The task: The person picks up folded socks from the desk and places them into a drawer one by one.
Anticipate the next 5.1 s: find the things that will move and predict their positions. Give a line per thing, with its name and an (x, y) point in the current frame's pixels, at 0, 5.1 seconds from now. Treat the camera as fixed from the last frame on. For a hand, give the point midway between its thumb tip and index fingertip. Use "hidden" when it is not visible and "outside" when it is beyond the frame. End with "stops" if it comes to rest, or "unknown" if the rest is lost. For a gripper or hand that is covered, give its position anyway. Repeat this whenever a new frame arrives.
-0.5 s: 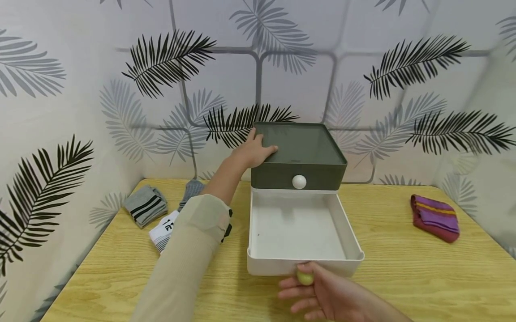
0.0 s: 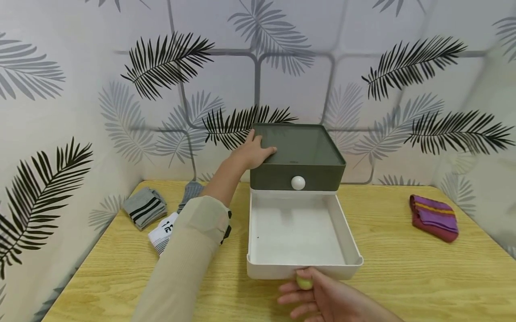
purple socks with orange stripes: (434, 217) (427, 239)
right hand: (290, 271) (419, 222)

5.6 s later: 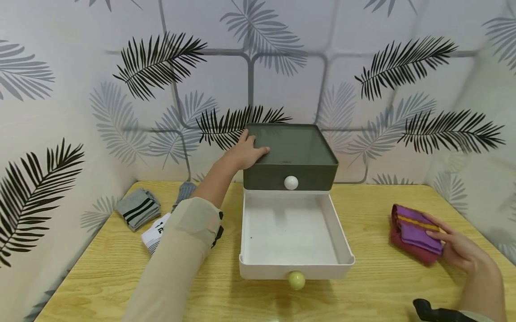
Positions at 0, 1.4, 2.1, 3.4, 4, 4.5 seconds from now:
purple socks with orange stripes: (417, 233) (375, 206) (327, 219) (311, 234) stops
right hand: (414, 218) (375, 185) (327, 196) (319, 182) (312, 140) (313, 141)

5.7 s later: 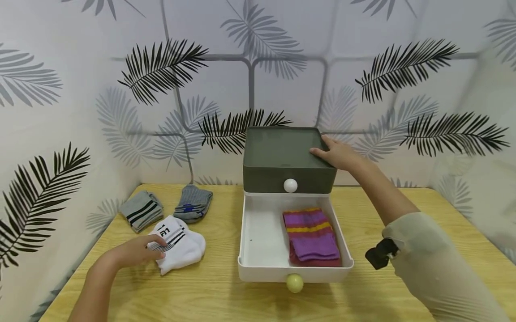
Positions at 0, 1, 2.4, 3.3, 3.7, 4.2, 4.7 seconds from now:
white socks with black stripes: hidden (182, 235) (216, 211) (277, 230) (278, 233) (277, 233) (272, 226)

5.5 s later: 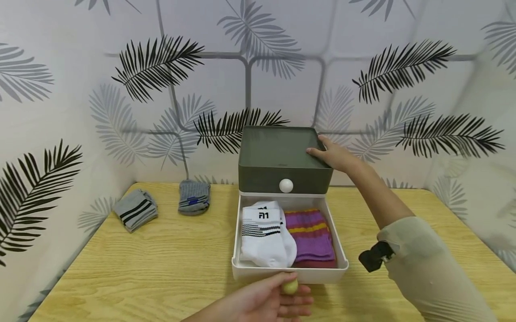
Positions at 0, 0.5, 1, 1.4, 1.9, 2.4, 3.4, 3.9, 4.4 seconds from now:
white drawer with yellow-green knob: (287, 240) (287, 240) (288, 230) (288, 224) (286, 216) (284, 209) (282, 204) stops
left hand: (301, 272) (304, 272) (306, 258) (305, 248) (298, 225) (296, 211) (291, 223) stops

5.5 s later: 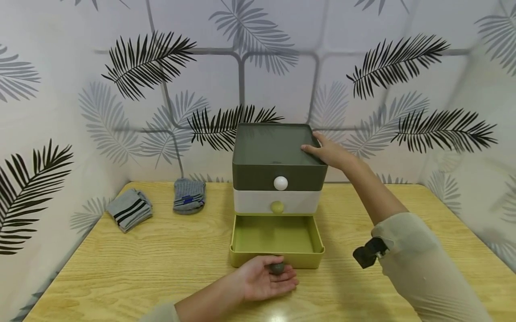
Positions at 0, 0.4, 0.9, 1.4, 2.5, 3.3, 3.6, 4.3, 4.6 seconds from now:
yellow-green drawer with dark knob: (277, 241) (279, 248) (280, 255) stops
gray socks with blue markings: (189, 196) (189, 196) (189, 196) (189, 196) (191, 196) (195, 209) (196, 213) (198, 222) (200, 222)
left hand: (287, 253) (290, 269) (292, 283) (297, 299) (188, 182) (200, 201) unknown

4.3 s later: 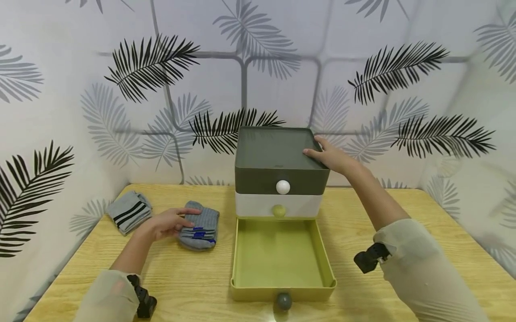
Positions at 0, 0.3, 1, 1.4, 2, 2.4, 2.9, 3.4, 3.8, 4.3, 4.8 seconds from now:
gray socks with blue markings: (199, 225) (201, 226) (208, 230) (228, 248) (263, 257) (283, 257) (297, 253) stops
left hand: (203, 213) (204, 212) (210, 214) (228, 229) (260, 238) (275, 238) (287, 235) (290, 240) (293, 242) (285, 238) (224, 203)

